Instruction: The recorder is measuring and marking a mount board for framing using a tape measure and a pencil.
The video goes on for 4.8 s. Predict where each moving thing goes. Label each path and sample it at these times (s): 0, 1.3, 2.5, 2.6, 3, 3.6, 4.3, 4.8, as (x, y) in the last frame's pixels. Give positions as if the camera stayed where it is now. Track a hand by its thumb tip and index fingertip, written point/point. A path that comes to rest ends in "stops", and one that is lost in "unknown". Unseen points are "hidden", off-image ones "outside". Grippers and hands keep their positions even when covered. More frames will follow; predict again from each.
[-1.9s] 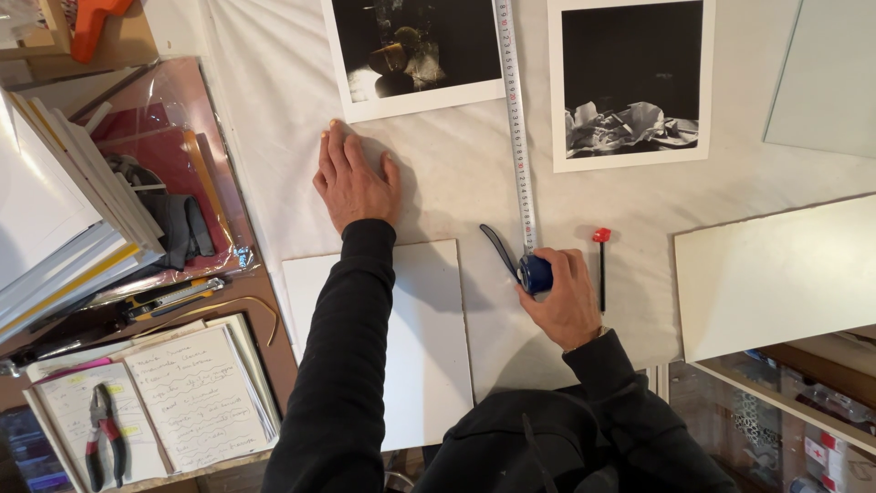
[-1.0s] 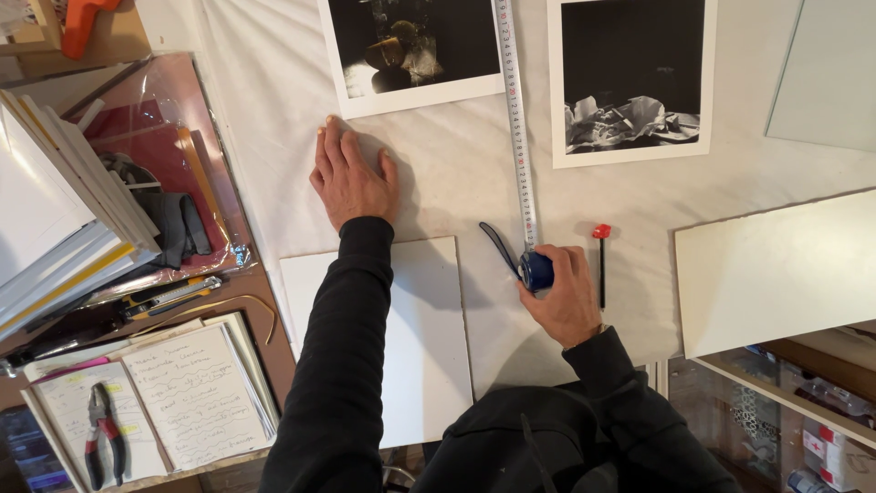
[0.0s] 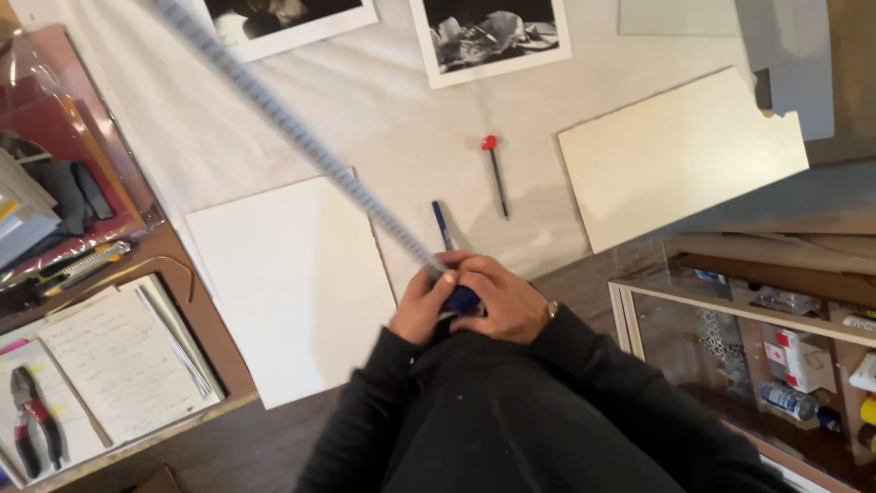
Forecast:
blue tape measure: (461, 297) (587, 284) (527, 313) (534, 307) (614, 234) (712, 157) (726, 171) (727, 182)
black pencil with red topper: (497, 177) (810, 145) (780, 148) (768, 159) (649, 250) (761, 167) (720, 191) (721, 203)
cream mount board with torn corner and brown back: (677, 159) (689, 156) (627, 191) stops
left hand: (439, 266)/(455, 252) (537, 260)/(544, 249) (470, 286)/(495, 294) (477, 285)/(507, 286) (586, 233)/(586, 205) (519, 265)/(524, 254) (473, 272)/(470, 259) (476, 272)/(471, 259)
right hand: (463, 312)/(463, 270) (798, 140)/(790, 136) (740, 148)/(730, 136) (728, 157)/(705, 150) (630, 250)/(614, 210) (737, 178)/(734, 153) (736, 182)/(722, 155) (749, 192)/(724, 161)

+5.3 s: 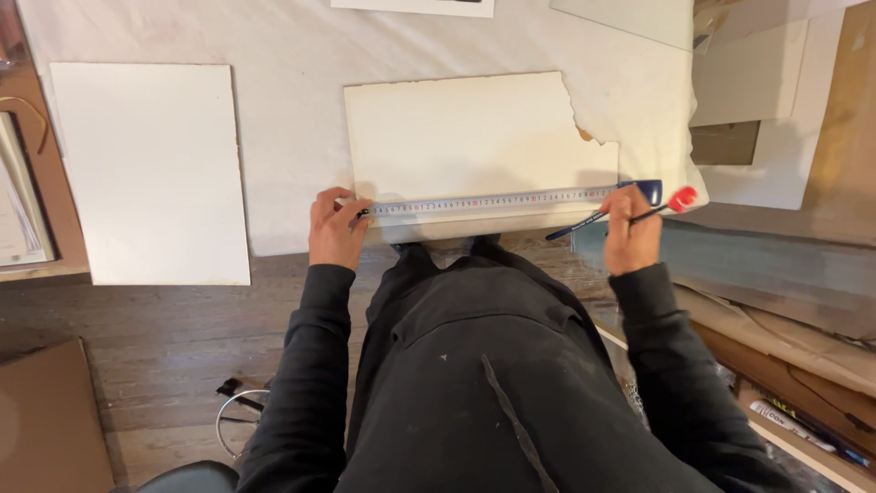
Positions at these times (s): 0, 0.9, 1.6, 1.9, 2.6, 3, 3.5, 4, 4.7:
blue tape measure: (643, 193) (638, 187) (638, 187) (638, 187) (638, 187) (638, 187) (644, 184) (625, 182) (633, 132)
black pencil with red topper: (656, 210) (549, 214) (540, 209) (542, 212) (541, 210) (539, 209) (624, 211) (638, 192) (647, 140)
left hand: (368, 223)/(368, 203) (485, 207)/(488, 192) (487, 205)/(490, 191) (488, 205)/(491, 191) (488, 205)/(491, 190) (487, 205)/(491, 191) (487, 207)/(491, 190) (479, 205)/(481, 190) (391, 140)/(394, 122)
right hand: (623, 194)/(609, 211) (518, 212)/(524, 206) (513, 206)/(521, 204) (514, 209)/(521, 204) (514, 207)/(520, 202) (513, 208)/(519, 204) (605, 183)/(604, 169) (601, 199)/(637, 160) (609, 144)/(644, 113)

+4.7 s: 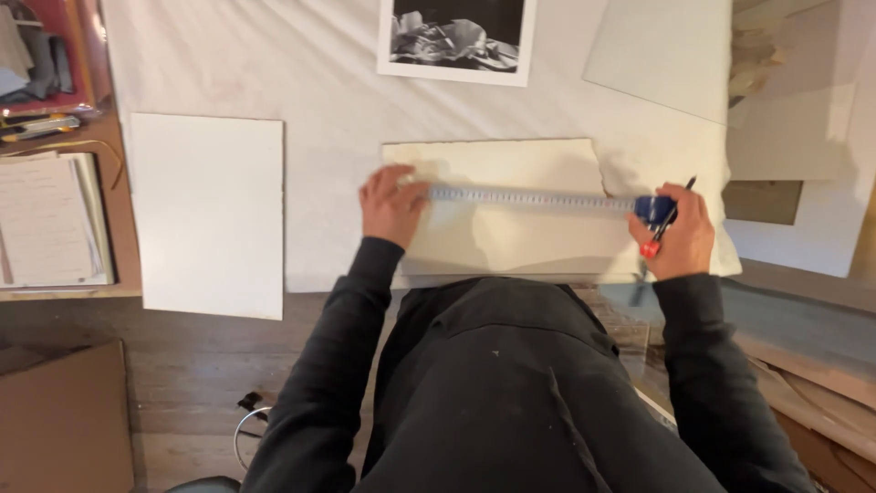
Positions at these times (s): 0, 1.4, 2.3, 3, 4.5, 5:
blue tape measure: (654, 210) (659, 143) (665, 144) (665, 144) (640, 141) (635, 129)
black pencil with red topper: (668, 219) (575, 164) (568, 167) (567, 166) (661, 147) (653, 205)
cream mount board with torn corner and brown back: (504, 211) (504, 211) (504, 211) (504, 211) (504, 211) (482, 213)
left hand: (424, 207)/(427, 192) (399, 173)/(402, 151) (492, 166)/(490, 154) (491, 166)/(490, 154) (374, 250)/(361, 235) (376, 246)/(359, 229)
right hand: (630, 220)/(664, 194) (551, 160)/(542, 158) (543, 168)/(545, 166) (541, 165)/(544, 164) (618, 156)/(662, 126) (640, 194)/(645, 192)

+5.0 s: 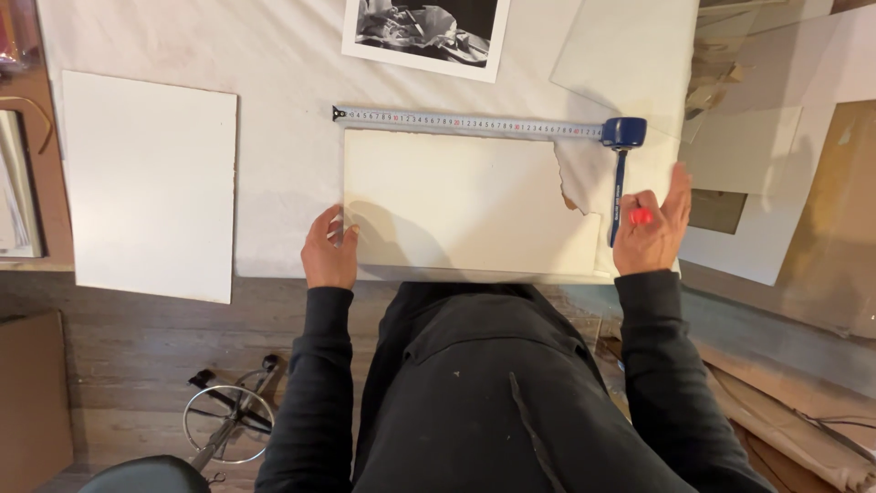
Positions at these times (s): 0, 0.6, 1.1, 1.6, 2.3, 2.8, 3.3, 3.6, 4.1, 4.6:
black pencil with red topper: (638, 211) (642, 236) (708, 225) (770, 311) (771, 330) (786, 284) (777, 258) (771, 259) (761, 259) (736, 255)
cream mount board with torn corner and brown back: (465, 203) (466, 220) (473, 195) (592, 237) (601, 245) (575, 241) (562, 228) (561, 232) (551, 235) (536, 242)
left hand: (353, 229)/(336, 208) (342, 241)/(341, 224) (303, 261)/(309, 234) (490, 265)/(502, 246) (507, 241)/(505, 226) (407, 220)/(416, 212) (404, 204)/(407, 188) (402, 208)/(404, 194) (394, 211)/(396, 199) (388, 223)/(387, 207)
right hand: (626, 198)/(632, 197) (612, 246)/(613, 236) (669, 229)/(669, 226) (736, 298)/(733, 287) (734, 316)/(732, 309) (740, 269)/(749, 269) (731, 240)/(740, 236) (725, 242)/(733, 239) (718, 244)/(725, 239) (701, 250)/(701, 237)

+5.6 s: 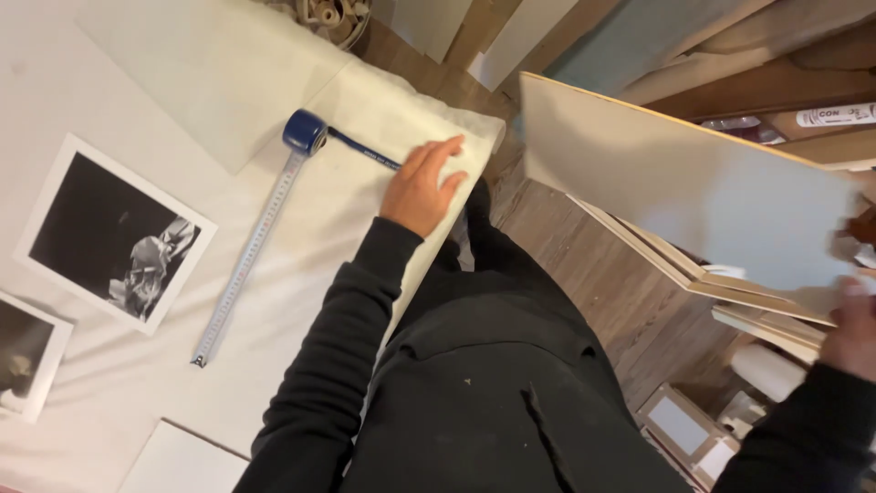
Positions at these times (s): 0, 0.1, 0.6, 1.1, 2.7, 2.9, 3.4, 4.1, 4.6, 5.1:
black pencil with red topper: (767, 262) (799, 281) (607, 72) (531, 25) outside outside outside (581, 34) (726, 76) (614, 43)
cream mount board with torn corner and brown back: (635, 205) (662, 198) (564, 63) (498, 0) outside outside outside outside outside hidden
intact rectangular cream mount board: hidden hidden hidden hidden hidden hidden (261, 13) (525, 43) outside (425, 153)
left hand: (460, 178)/(457, 140) (452, 148)/(446, 118) (483, 94)/(464, 65) (464, 163)/(453, 145) (424, 325)/(412, 313) (417, 326)/(406, 313) (410, 309)/(398, 295) (429, 243)/(417, 222) (406, 153)/(384, 123) (277, 276)/(287, 249)

